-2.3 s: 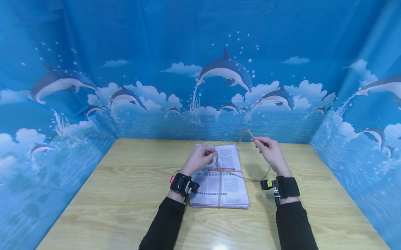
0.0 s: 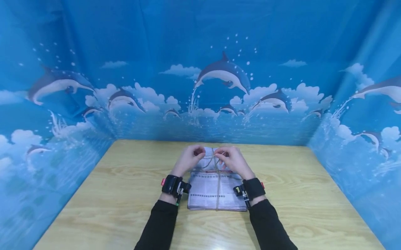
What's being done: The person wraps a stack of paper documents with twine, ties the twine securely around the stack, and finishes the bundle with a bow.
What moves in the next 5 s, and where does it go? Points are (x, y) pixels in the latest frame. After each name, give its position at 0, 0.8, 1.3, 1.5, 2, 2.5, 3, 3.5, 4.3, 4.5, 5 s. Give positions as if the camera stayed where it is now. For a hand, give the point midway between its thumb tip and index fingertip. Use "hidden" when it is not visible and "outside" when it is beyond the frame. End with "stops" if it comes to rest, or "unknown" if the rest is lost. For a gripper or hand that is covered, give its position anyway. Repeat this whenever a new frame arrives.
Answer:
left hand: (205, 154) (194, 155) (193, 162) (192, 160) (204, 162) (215, 168) (212, 178) (209, 165) stops
right hand: (213, 155) (213, 156) (213, 156) (213, 155) (217, 152) (216, 152) (215, 154) (216, 155) (222, 183) (233, 183) (246, 173)

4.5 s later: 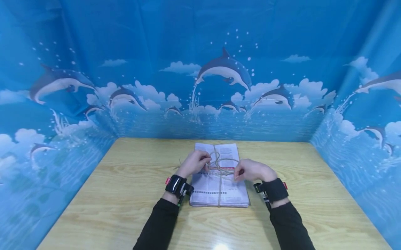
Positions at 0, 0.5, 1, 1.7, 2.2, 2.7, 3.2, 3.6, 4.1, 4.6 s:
right hand: (234, 180) (248, 170) (219, 173) (213, 183) (238, 168) (216, 181) (236, 183) (237, 168) (218, 175) (229, 169)

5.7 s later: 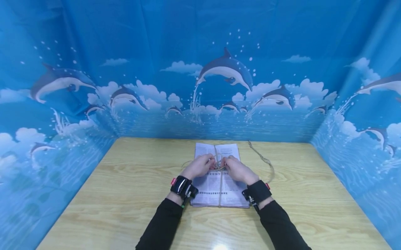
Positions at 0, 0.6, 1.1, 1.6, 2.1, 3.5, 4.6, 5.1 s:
left hand: (214, 163) (214, 163) (214, 163) (215, 164) (215, 165) (214, 171) (218, 171) (218, 171)
right hand: (223, 167) (220, 168) (220, 165) (220, 166) (222, 163) (222, 162) (229, 161) (226, 160)

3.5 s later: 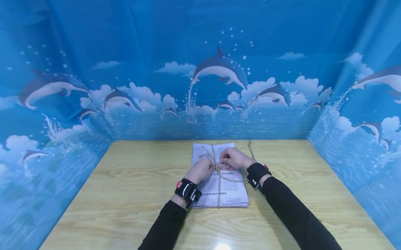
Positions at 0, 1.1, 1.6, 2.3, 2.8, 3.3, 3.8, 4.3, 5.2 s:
left hand: (212, 171) (216, 171) (216, 171) (216, 173) (215, 173) (212, 172) (201, 167) (195, 162) (190, 163)
right hand: (219, 162) (226, 160) (223, 160) (220, 159) (221, 158) (220, 157) (239, 156) (240, 166) (241, 154)

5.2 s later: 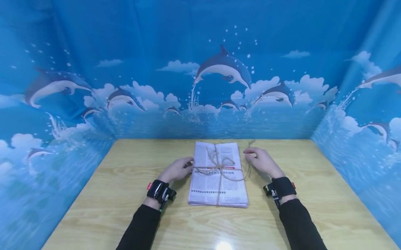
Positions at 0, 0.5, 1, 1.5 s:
left hand: (192, 162) (181, 160) (175, 155) unknown
right hand: (244, 154) (266, 156) (265, 157) unknown

